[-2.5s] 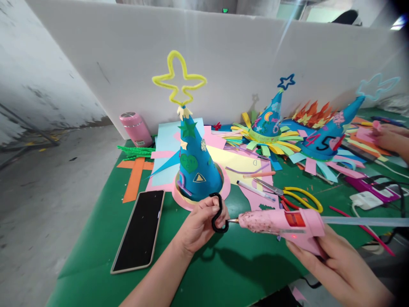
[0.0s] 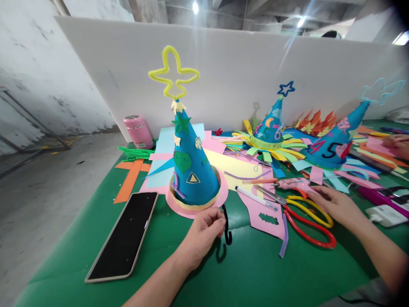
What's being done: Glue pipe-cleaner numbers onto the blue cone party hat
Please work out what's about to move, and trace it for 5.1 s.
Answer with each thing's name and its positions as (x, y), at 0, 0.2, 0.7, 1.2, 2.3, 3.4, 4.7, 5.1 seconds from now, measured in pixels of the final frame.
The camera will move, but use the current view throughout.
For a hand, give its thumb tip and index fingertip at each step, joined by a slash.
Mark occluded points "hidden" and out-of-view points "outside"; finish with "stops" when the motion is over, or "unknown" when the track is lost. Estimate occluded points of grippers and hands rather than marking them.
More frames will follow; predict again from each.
black pipe-cleaner number 5: (227, 224) (227, 225) (211, 220) (189, 191) (189, 191) (189, 187) (188, 192) (187, 193)
left hand: (227, 219)/(223, 230) (226, 221)/(223, 231) (208, 217)/(208, 229) (189, 198)/(191, 208) (187, 195)/(189, 205) (185, 193)/(187, 199) (191, 201)/(180, 197) (191, 201)/(182, 199)
right hand: (308, 191)/(308, 191) (312, 191)/(316, 187) (234, 177)/(233, 156) (187, 166)/(196, 131) (186, 167)/(193, 137) (187, 166)/(196, 133) (186, 180)/(205, 135) (184, 179)/(205, 136)

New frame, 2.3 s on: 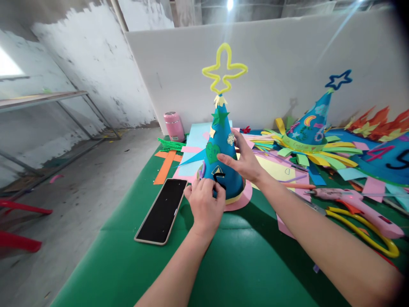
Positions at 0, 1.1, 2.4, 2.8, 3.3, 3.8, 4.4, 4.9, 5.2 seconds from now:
left hand: (216, 184)/(217, 194) (214, 182)/(216, 188) (219, 191)/(209, 186) (219, 191)/(210, 188) (219, 192)/(211, 186) (218, 192)/(211, 187) (214, 193)/(198, 165) (221, 189)/(201, 152) (226, 192)/(205, 153)
right hand: (219, 158)/(226, 130) (220, 157)/(230, 126) (218, 170)/(239, 129) (214, 169)/(238, 130) (219, 171)/(240, 131) (219, 172)/(240, 132) (224, 174)/(241, 132) stops

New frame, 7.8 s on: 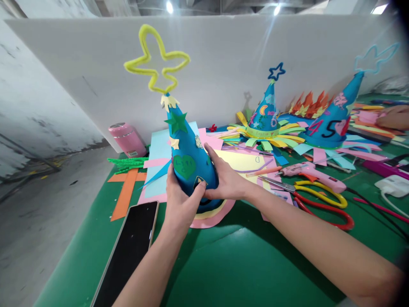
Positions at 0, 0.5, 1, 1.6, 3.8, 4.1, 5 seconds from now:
pink hot glue gun: (307, 171) (307, 171) (307, 171) (307, 171) hidden (268, 163) (253, 167)
black pipe-cleaner number 5: (204, 198) (203, 194) (204, 197) (206, 195) (213, 190) (212, 190) (213, 193)
blue cone hat with yellow topper: (190, 160) (191, 159) (192, 162) (194, 161) (198, 163) stops
right hand: (202, 194)/(206, 143) (202, 196)/(206, 142) (197, 185)/(206, 138) (205, 185)/(211, 140) unknown

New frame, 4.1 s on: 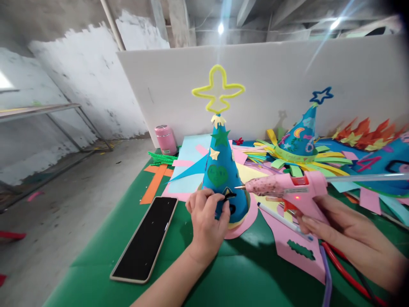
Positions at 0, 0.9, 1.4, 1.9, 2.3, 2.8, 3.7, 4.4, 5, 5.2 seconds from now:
pink hot glue gun: (295, 191) (276, 191) (273, 190) (270, 188) (269, 188) (270, 187) (273, 186) (280, 184) (285, 183) (285, 183)
left hand: (224, 202)/(225, 199) (223, 205)/(225, 203) (222, 205)/(225, 203) (222, 205)/(224, 205) (222, 205)/(225, 205) (222, 205)/(225, 207) (221, 203)/(210, 191) (223, 203)/(202, 182) stops
right hand: (304, 222)/(298, 194) (291, 219)/(281, 188) (291, 217)/(279, 185) (288, 213)/(276, 181) (287, 213)/(274, 180) (289, 213)/(275, 184) (291, 212)/(278, 183) (296, 210)/(285, 176) (302, 211)/(292, 176) (300, 210)/(290, 177)

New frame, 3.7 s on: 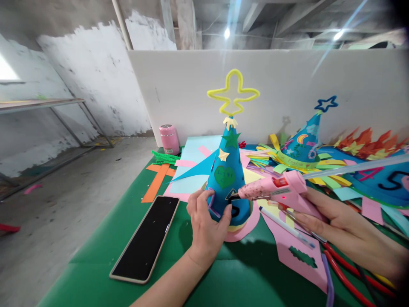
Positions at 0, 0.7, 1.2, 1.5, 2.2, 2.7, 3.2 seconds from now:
pink hot glue gun: (281, 189) (289, 188) (293, 187) (294, 187) (318, 198) (393, 222) (371, 234)
left hand: (225, 204)/(215, 192) (227, 205)/(206, 182) (227, 204)/(207, 182) (227, 204)/(207, 182) (227, 203)/(207, 182) (234, 203)/(208, 179) (234, 205)/(207, 179)
right hand: (298, 217)/(283, 187) (302, 215)/(291, 181) (308, 217)/(298, 181) (306, 216)/(296, 182) (331, 229)/(316, 201) (398, 250)/(391, 237) (370, 235)/(378, 223)

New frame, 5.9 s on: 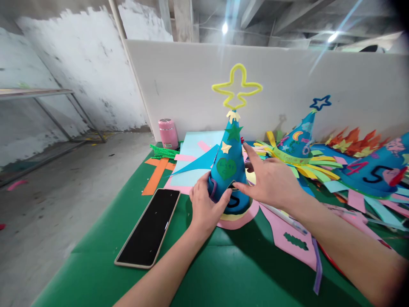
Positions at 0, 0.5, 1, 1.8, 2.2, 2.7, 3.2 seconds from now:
black pipe-cleaner number 5: (234, 198) (233, 198) (233, 197) (228, 193) (227, 193) (223, 194) (223, 194)
left hand: (228, 190)/(212, 172) (228, 190)/(212, 172) (227, 190)/(211, 170) (230, 198)/(206, 174) (234, 205)/(206, 179) (229, 214)/(207, 190) (217, 212)/(202, 189)
right hand: (235, 184)/(243, 143) (254, 169)/(250, 146) (241, 186)/(245, 159) (298, 173)/(299, 164) (323, 180)/(328, 171) (310, 185)/(321, 171) (257, 213)/(254, 185)

